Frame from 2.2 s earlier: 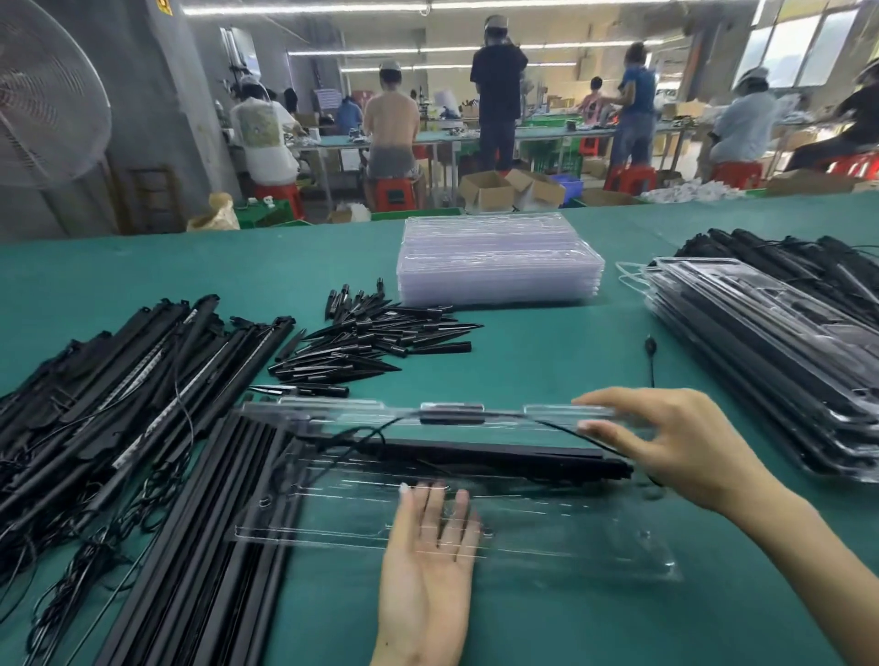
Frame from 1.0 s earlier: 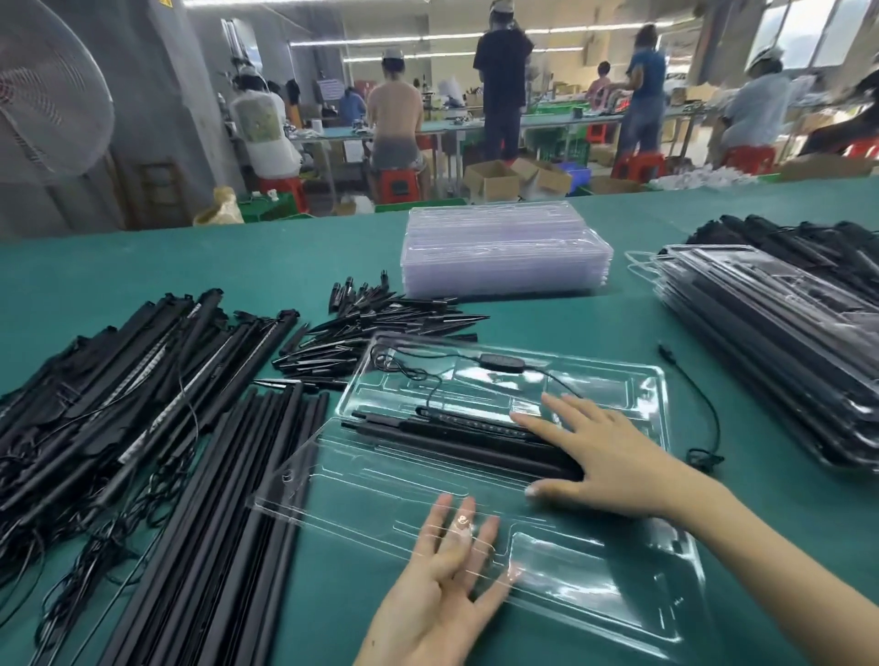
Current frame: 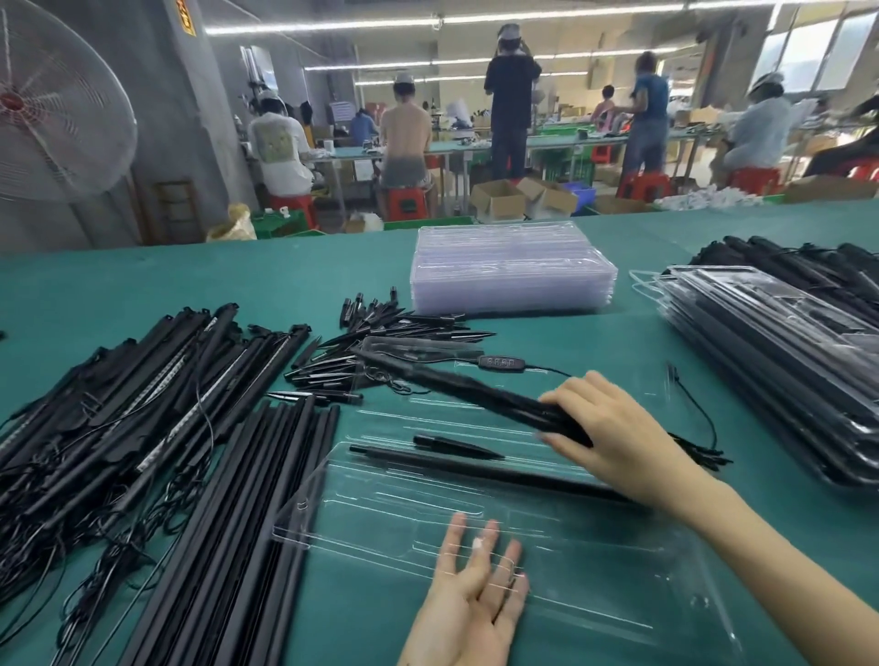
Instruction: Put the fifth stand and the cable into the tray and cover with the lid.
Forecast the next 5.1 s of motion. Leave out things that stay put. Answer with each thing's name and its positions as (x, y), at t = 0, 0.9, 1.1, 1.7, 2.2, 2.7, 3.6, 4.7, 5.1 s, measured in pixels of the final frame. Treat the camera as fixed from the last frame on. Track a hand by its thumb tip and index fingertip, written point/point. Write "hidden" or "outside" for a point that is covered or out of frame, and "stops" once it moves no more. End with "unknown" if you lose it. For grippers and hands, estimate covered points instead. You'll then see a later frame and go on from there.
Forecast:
black light bar stand with cable: (522, 408) (397, 378) (378, 409) (441, 441) (416, 371) (279, 245) (212, 472) (205, 489) (205, 489)
long black rod: (494, 475) (494, 475) (494, 475) (494, 475) (494, 475) (494, 475) (514, 388) (515, 460) (504, 454)
left hand: (491, 547)/(483, 512) (466, 546)/(451, 424) (463, 423)/(495, 385) (502, 427)/(468, 388) (489, 390)/(494, 331) (296, 315)/(289, 324) (302, 433)/(250, 417) (427, 454)/(465, 441) (428, 459)/(463, 437)
right hand: (537, 437)/(540, 404) (507, 373)/(500, 344) (457, 439)/(439, 394) (628, 560)/(606, 541) (574, 312)/(565, 335) (456, 381)/(447, 385) (522, 396)/(515, 389) (477, 405)/(471, 411) (449, 429)/(440, 430)

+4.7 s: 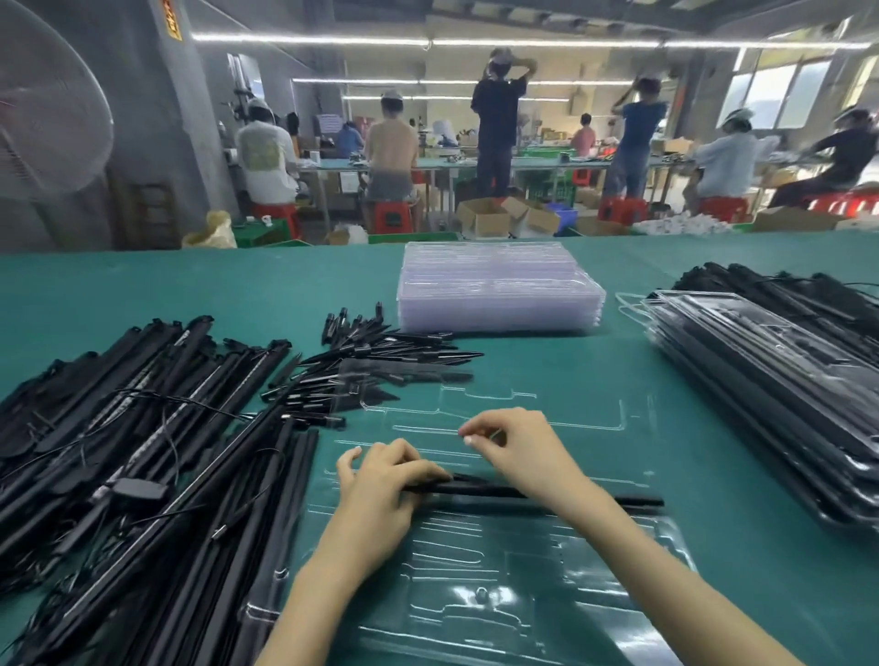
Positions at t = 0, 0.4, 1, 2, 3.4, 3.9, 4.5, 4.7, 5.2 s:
clear plastic clamshell tray: (488, 508) (488, 508) (488, 508) (488, 508) (488, 508) (488, 508) (501, 513) (500, 504) (506, 501)
long black rod: (505, 492) (492, 486) (478, 492) (494, 509) (498, 506) (499, 502) (504, 505) (508, 495) (513, 493)
short black pointed spike: (464, 479) (440, 482) (458, 458) (573, 502) (578, 495) (569, 491) (571, 478) (516, 493) (569, 436)
left hand: (412, 484)/(452, 471) (413, 490)/(450, 467) (378, 484)/(421, 468) (416, 487)/(431, 489) (452, 488)/(474, 476) (451, 483)/(463, 481) (495, 612)/(475, 484) (515, 594)/(477, 472) (413, 485)/(412, 446)
right hand: (466, 432)/(459, 439) (435, 457)/(426, 458) (478, 437)/(477, 440) (543, 518)/(548, 509) (564, 507)/(570, 509) (546, 503)/(532, 492) (547, 478)/(553, 477) (537, 490)/(531, 484) (579, 428)/(574, 420)

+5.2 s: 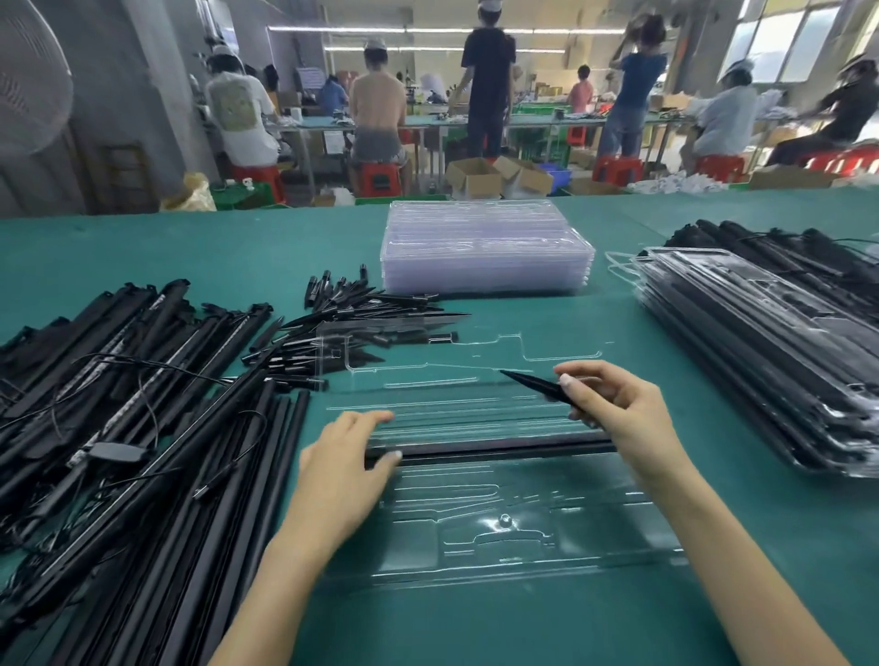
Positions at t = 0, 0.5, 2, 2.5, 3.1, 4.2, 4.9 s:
clear plastic clamshell tray: (488, 457) (488, 459) (491, 454) (490, 454) (492, 453) (477, 341) (520, 459)
long black rod: (494, 449) (495, 449) (514, 416) (517, 416) (529, 410) (634, 381) (646, 344)
short black pointed spike: (547, 389) (543, 391) (561, 422) (562, 417) (568, 416) (631, 392) (668, 360)
left hand: (395, 443)/(394, 406) (372, 445)/(388, 425) (287, 401)/(295, 369) (311, 401)/(311, 383) (437, 493)/(440, 479) (473, 391)/(471, 351) (438, 367)/(381, 306)
right hand: (561, 384)/(556, 375) (557, 397)/(552, 377) (540, 426)/(541, 419) (540, 426)/(544, 416) (543, 420)/(547, 414) (610, 360)/(619, 407) (598, 370)/(641, 346)

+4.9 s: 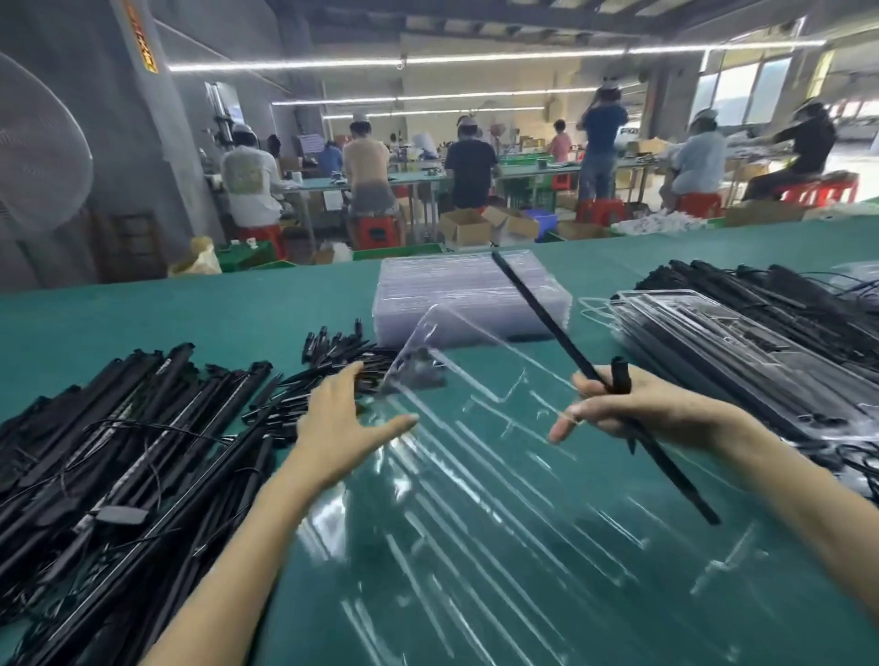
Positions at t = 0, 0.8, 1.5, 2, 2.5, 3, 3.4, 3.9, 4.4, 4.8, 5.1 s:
long black rod: (604, 387) (463, 446) (520, 456) (500, 475) (586, 369) (515, 460) (491, 502) stops
short black pointed spike: (625, 401) (529, 462) (566, 491) (557, 487) (561, 437) (525, 500) (554, 475) (539, 474) (525, 502) (558, 438) (525, 478)
left hand: (420, 417)/(369, 362) (323, 441)/(319, 432) (402, 468)/(412, 477) (376, 489)/(386, 457) (357, 473)/(362, 447) (418, 500)/(431, 479) (385, 498)/(413, 498) (297, 493)/(325, 461) (324, 487)/(355, 466) (412, 516)/(434, 498) (408, 513)/(437, 496)
right hand: (564, 413)/(601, 389) (492, 461)/(500, 450) (507, 448)/(510, 487) (534, 491)/(513, 462) (519, 399)/(531, 392) (470, 467)/(471, 481) (516, 479)/(527, 484) (516, 485)/(510, 477) (510, 503)/(482, 495) (540, 421)/(525, 410) (542, 453)/(549, 453)

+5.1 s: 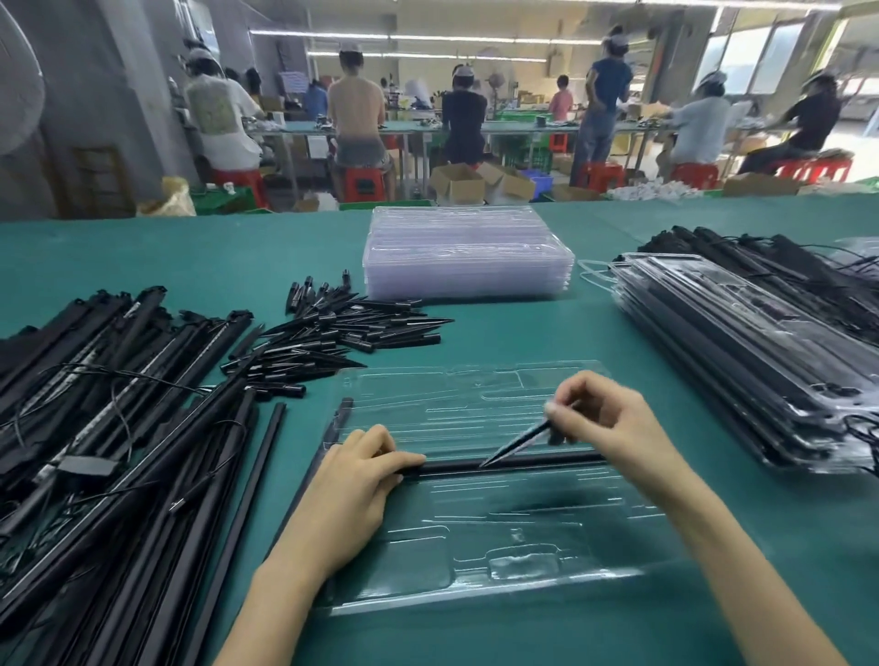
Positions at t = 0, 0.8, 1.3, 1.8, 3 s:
black light bar stand with cable: (126, 488) (126, 488) (126, 488) (126, 488) (104, 492)
short black pointed spike: (525, 439) (557, 509) (570, 505) (565, 509) (569, 493)
left hand: (400, 471)/(430, 455) (405, 469)/(431, 450) (403, 478)/(428, 454) (413, 482)/(436, 458) (212, 420)/(212, 409)
right hand: (547, 414)/(553, 414) (571, 505)/(560, 502) (629, 439)/(623, 440) (584, 488)/(622, 493) (529, 495)/(494, 471)

